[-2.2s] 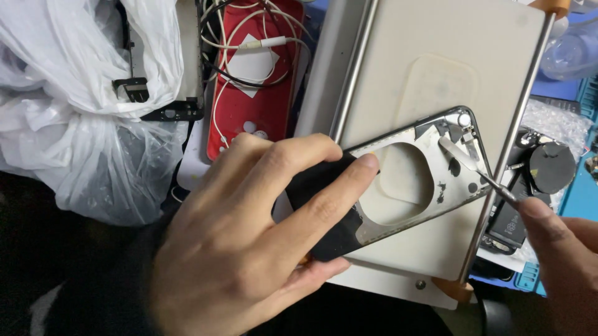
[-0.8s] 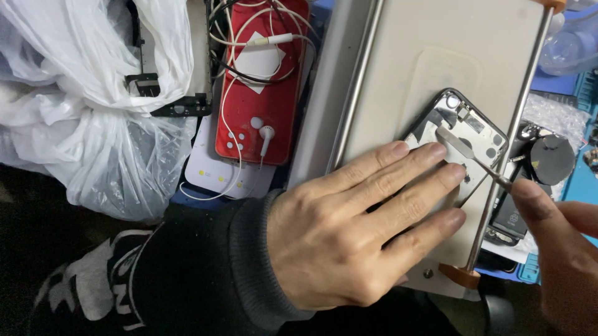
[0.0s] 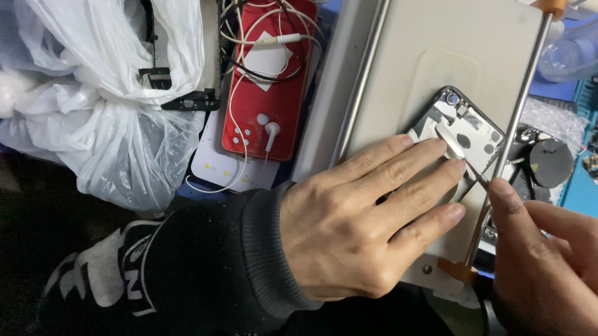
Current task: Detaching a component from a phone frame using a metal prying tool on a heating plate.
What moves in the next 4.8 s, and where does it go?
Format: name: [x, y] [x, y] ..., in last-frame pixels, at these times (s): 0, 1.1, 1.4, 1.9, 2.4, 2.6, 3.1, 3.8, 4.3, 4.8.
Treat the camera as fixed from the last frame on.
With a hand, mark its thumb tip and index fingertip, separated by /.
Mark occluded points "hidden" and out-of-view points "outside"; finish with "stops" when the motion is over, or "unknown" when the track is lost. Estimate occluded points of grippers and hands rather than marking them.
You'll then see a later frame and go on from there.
metal prying tool: [481, 180] [491, 174] [489, 175] [478, 183] [480, 172] [478, 173] [488, 178] [510, 175] [494, 182] [481, 181]
left hand: [425, 259]/[451, 200] [432, 240]/[455, 196] [432, 236]/[454, 197] [431, 249]/[452, 194] [434, 231]/[453, 184] [441, 222]/[450, 187] [436, 232]/[456, 187] [435, 244]/[456, 200] [440, 243]/[458, 194] [440, 250]/[457, 195]
right hand: [488, 218]/[487, 217] [514, 214]/[515, 183] [510, 206]/[517, 203] [480, 236]/[468, 206] [495, 211]/[491, 186] [479, 228]/[485, 201] [510, 211]/[519, 212] [533, 197]/[542, 210] [500, 225]/[503, 217] [488, 242]/[484, 197]

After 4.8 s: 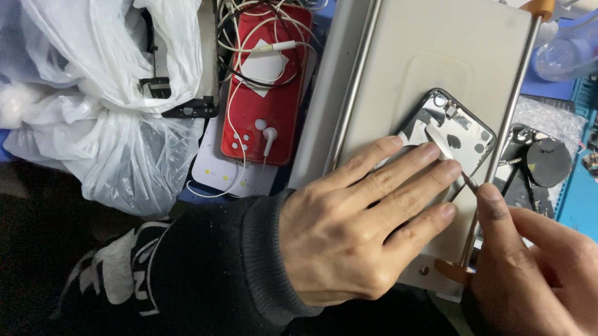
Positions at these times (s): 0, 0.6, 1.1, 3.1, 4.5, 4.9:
black and silver phone frame: [420, 174] [416, 174] [415, 174] [416, 173] [429, 156] [402, 160]
metal prying tool: [470, 185] [494, 165] [491, 163] [489, 159] outside [403, 221]
left hand: [428, 257]/[444, 201] [424, 274]/[440, 198] [428, 257]/[439, 197] [435, 247]/[442, 196] [413, 233]/[444, 164] [430, 242]/[423, 168]
right hand: [477, 244]/[473, 200] [525, 200]/[527, 180] [520, 168]/[518, 179] [528, 167]/[521, 183] [562, 225]/[565, 193] [488, 260]/[476, 236]

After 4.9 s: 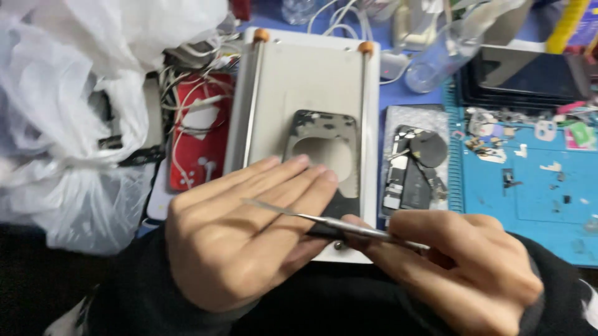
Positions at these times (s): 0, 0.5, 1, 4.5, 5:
black and silver phone frame: [321, 172] [322, 178] [285, 157] [364, 164] [360, 154]
metal prying tool: [336, 224] [362, 117] [437, 98] hidden hidden
left hand: [334, 231]/[327, 175] [246, 175]/[255, 113] [229, 172]/[246, 145] [308, 197]/[316, 133] [307, 189]/[327, 150]
right hand: [406, 251]/[389, 230] [376, 182]/[389, 150] [425, 144]/[414, 110] unknown

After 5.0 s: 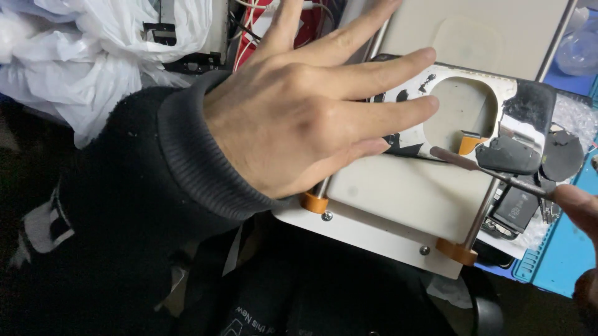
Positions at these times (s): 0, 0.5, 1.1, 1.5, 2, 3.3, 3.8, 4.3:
black and silver phone frame: [459, 116] [449, 117] [452, 122] [455, 121] [458, 125] [430, 128] [433, 127] [438, 128]
metal prying tool: hidden [493, 186] [493, 194] [494, 192] [481, 196] [446, 185] [448, 182] [450, 192]
left hand: [371, 153]/[414, 105] [367, 161]/[401, 132] [370, 148]/[392, 134] [372, 148]/[396, 133] [363, 153]/[396, 133] [360, 123]/[399, 96] [341, 149]/[362, 131] [358, 153]/[376, 133]

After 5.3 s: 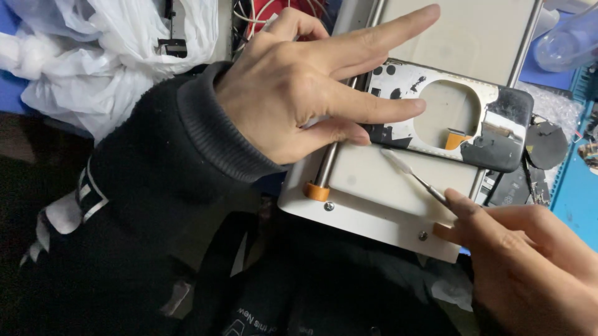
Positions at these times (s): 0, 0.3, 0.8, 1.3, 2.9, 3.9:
black and silver phone frame: [446, 115] [447, 117] [459, 127] [464, 130] [516, 100] hidden
metal prying tool: [435, 194] [509, 195] [486, 188] [501, 214] hidden hidden
left hand: [357, 150]/[412, 116] [358, 152]/[430, 81] [360, 157]/[418, 81] [367, 160]/[426, 80] [527, 251]/[527, 260] [267, 214]/[278, 200]
right hand: [460, 229]/[452, 199] [539, 225]/[534, 215] [506, 216]/[509, 210] [507, 234]/[512, 224] [573, 300]/[569, 283] outside

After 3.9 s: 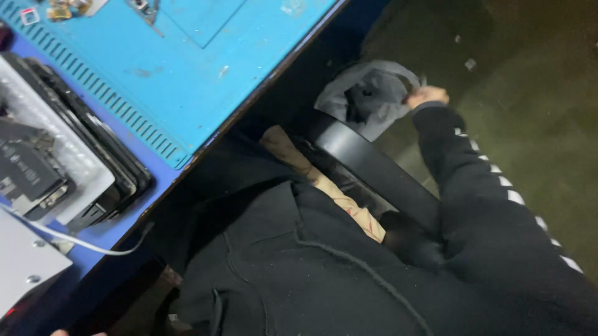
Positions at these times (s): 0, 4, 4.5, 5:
metal prying tool: hidden [320, 108] [280, 139] [194, 206]
left hand: [129, 319]/[125, 300] outside outside outside
right hand: [412, 95]/[418, 94] [320, 81]/[322, 72] unknown

